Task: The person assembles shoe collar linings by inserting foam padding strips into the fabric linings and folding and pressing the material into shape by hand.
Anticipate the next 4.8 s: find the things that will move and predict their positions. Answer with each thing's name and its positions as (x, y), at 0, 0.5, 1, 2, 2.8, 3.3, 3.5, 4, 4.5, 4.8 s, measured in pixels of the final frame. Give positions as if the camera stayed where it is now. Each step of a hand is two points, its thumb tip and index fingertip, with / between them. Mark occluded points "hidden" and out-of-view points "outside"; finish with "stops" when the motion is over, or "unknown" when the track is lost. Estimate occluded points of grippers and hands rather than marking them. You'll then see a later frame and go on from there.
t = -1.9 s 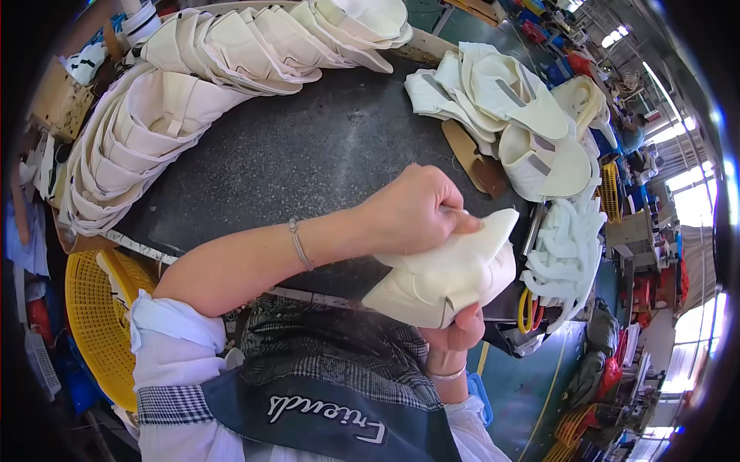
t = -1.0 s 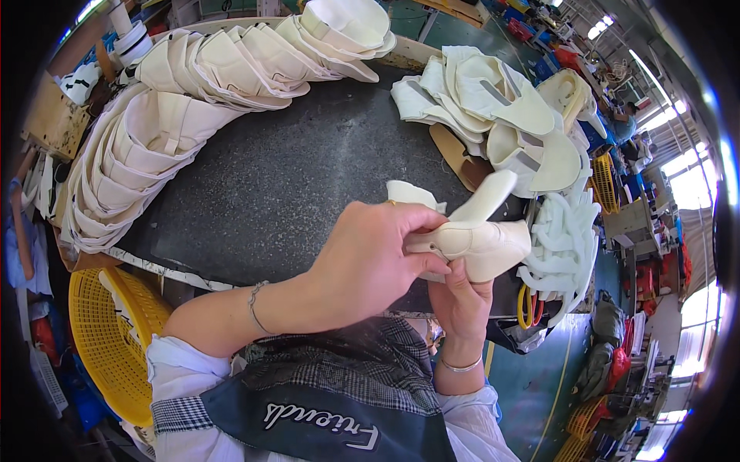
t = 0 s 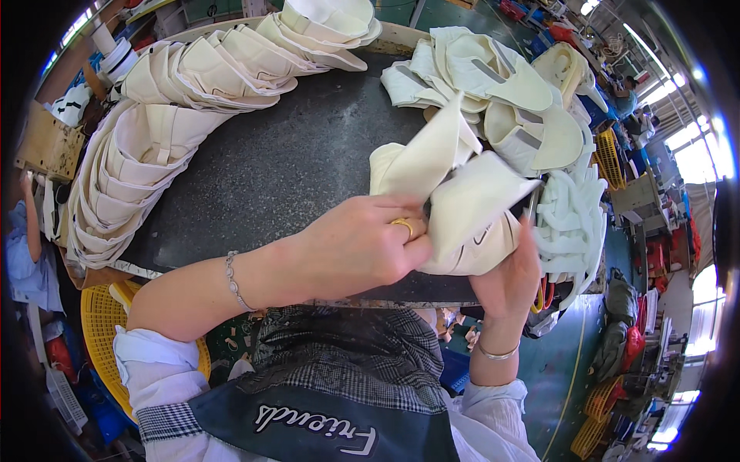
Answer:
cream shoe upper with zigzag logo: (457, 202) (469, 220) (462, 216) (466, 204) (471, 209) (478, 200) (481, 202) (489, 210) (495, 213) (500, 220)
left hand: (395, 252)/(421, 247) (403, 310)/(448, 227) (434, 178)/(441, 178) (425, 233)/(424, 211) (422, 276)/(440, 257) (438, 267)/(438, 232) (441, 268)/(440, 245) (445, 256)/(441, 240) (443, 243)/(441, 228) (434, 237)/(443, 224)
right hand: (531, 225)/(485, 197) (511, 246)/(484, 203) (481, 242)/(466, 204) (494, 223)/(487, 187) (514, 215)/(496, 183) (505, 211)/(501, 183) (505, 216)/(500, 186) (484, 232)/(502, 194) (464, 239)/(496, 206) (455, 244)/(480, 214)

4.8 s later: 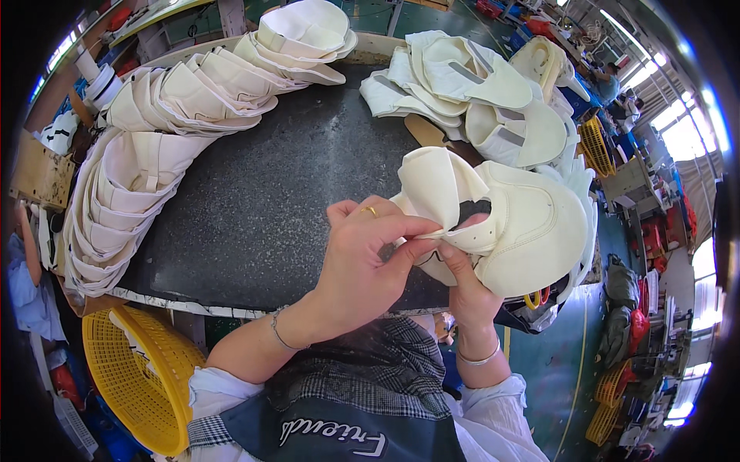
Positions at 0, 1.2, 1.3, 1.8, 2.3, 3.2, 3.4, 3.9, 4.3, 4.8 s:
cream shoe upper with zigzag logo: (486, 222) (345, 230) (351, 234) (339, 239) (341, 242) (344, 242) (347, 237) (360, 243) (414, 182) (422, 165)
left hand: (420, 245)/(428, 231) (365, 309)/(394, 286) (333, 268)/(350, 245) (327, 256)/(335, 243) (350, 238)/(343, 228) (322, 273)/(337, 257) (338, 307)/(366, 274) (321, 329)/(342, 292) (395, 290)/(396, 256) (402, 177)/(403, 139)
right hand: (442, 249)/(465, 217) (366, 280)/(372, 225) (373, 289)/(376, 231) (376, 279)/(355, 229) (374, 229)/(367, 220) (389, 276)/(413, 280) (411, 211)/(396, 239) (410, 257)/(405, 219) (411, 226)/(395, 209) (395, 251)/(405, 203)

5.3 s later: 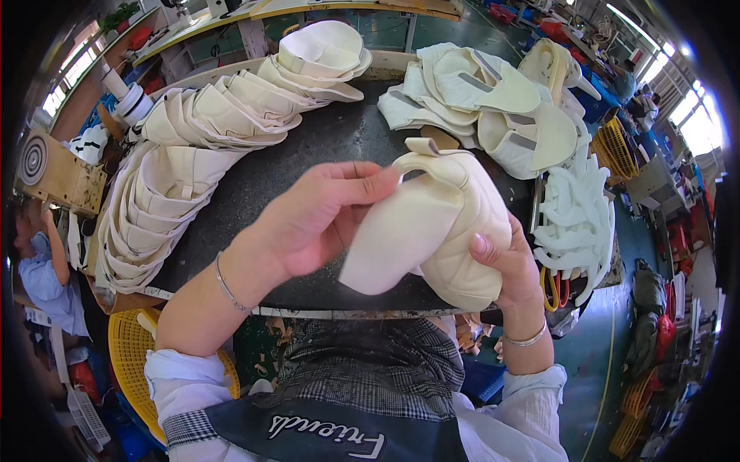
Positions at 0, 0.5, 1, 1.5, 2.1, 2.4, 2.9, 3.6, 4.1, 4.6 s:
cream shoe upper with zigzag logo: (439, 222) (439, 224) (407, 242) (411, 250) (427, 228) (424, 223) (413, 223) (408, 223) (328, 214) (316, 211)
left hand: (388, 173)/(396, 183) (385, 186)/(390, 185) (394, 170)/(395, 164) (395, 181)/(396, 177) (380, 180)/(389, 149) (419, 236)/(419, 205) (411, 231)/(416, 209) (416, 230)/(418, 212) (338, 254)/(351, 242) (320, 250)/(327, 245)
right hand: (475, 237)/(458, 185) (470, 232)/(453, 198) (462, 235)/(431, 213) (455, 236)/(440, 205) (476, 219)/(457, 192) (460, 217)/(437, 192) (453, 219)/(432, 194) (442, 220)/(418, 201) (391, 255)/(386, 232) (372, 247)/(358, 237)

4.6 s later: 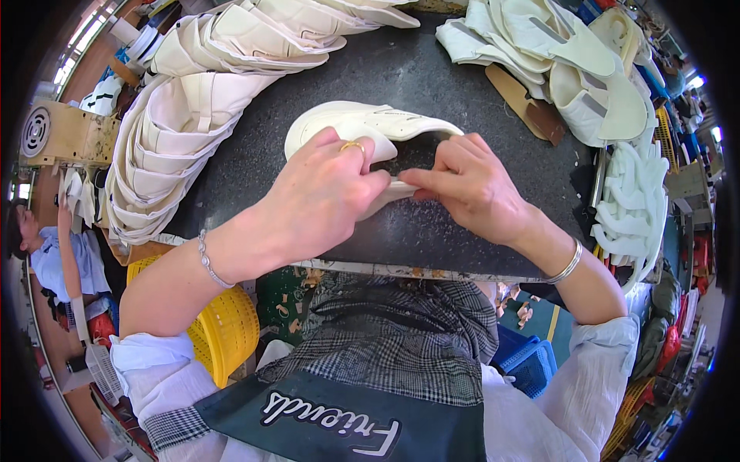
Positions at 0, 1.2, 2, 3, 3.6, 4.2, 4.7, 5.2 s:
cream shoe upper with zigzag logo: (364, 144) (411, 198) (458, 151) (467, 128) (491, 143) (506, 148) (508, 161) (502, 159)
left hand: (366, 192)/(375, 187) (432, 159)/(423, 126) (408, 172)/(422, 152) (415, 161)/(410, 152) (398, 164)/(415, 146) (474, 201)/(483, 161) (471, 142)/(466, 135) (448, 168)/(469, 143)
right hand: (428, 194)/(414, 181) (453, 174)/(477, 200) (451, 177)/(439, 144) (438, 173)/(430, 152) (474, 188)/(473, 152) (491, 211)/(494, 176) (492, 203)/(535, 140) (516, 180)/(497, 163)

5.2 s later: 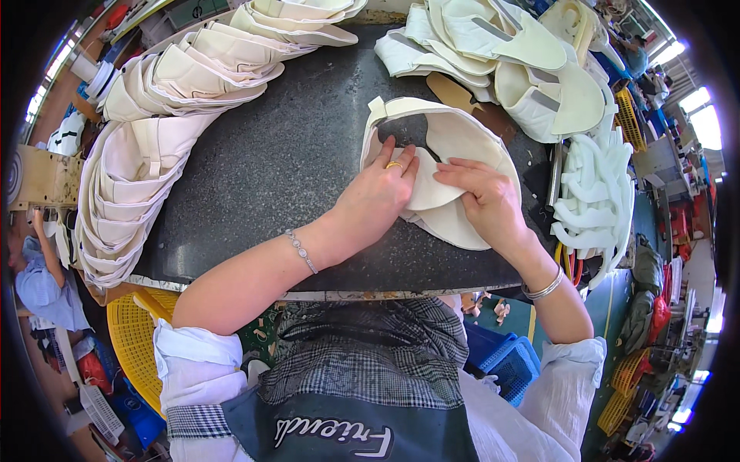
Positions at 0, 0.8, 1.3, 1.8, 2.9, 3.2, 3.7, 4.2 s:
cream shoe upper with zigzag logo: (445, 171) (416, 168) (441, 135) (359, 171) outside outside outside outside
white shoe upper with grey strips: (503, 31) (503, 31) (503, 31) (503, 31) (503, 31) (503, 31) (504, 38) (550, 27)
left hand: (392, 185)/(413, 157) (335, 179)/(364, 129) (361, 187)/(390, 151) (344, 212)/(354, 166) (302, 27)/(287, 19) (361, 45)/(357, 8) (448, 78)/(427, 49) (447, 57)/(435, 26)
right hand: (464, 189)/(442, 174) (384, 261)/(370, 188) (548, 226)/(579, 188) (436, 269)/(438, 258) (484, 224)/(481, 216) (548, 128)/(550, 101) (467, 49)/(475, 42) (595, 63)/(593, 46)

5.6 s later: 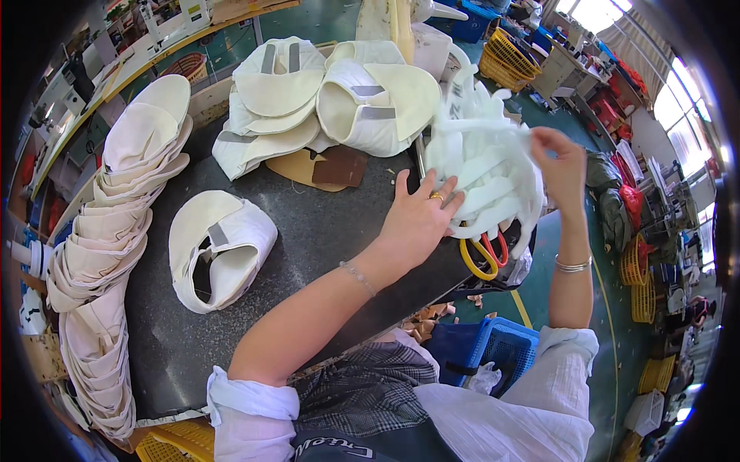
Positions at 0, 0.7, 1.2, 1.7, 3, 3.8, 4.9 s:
white shoe upper with grey strips: (222, 248) (205, 262) (188, 274) (188, 274) (203, 311) (216, 302) (269, 333)
white foam padding strip: (497, 127) (310, 346) (242, 331) (248, 301) (249, 367) (282, 337) (236, 267)
left hand: (444, 230)/(459, 196) (235, 324)/(216, 298) (222, 354)/(205, 337) (234, 332)/(198, 293) (216, 372)/(216, 344) (265, 363)/(253, 356) (228, 330)/(219, 295)
right hand: (529, 149)/(527, 139) (361, 315)/(351, 300) (276, 326)/(256, 291) (282, 282)/(258, 253) (259, 318)/(240, 321) (301, 328)/(289, 316) (231, 253)/(222, 203)

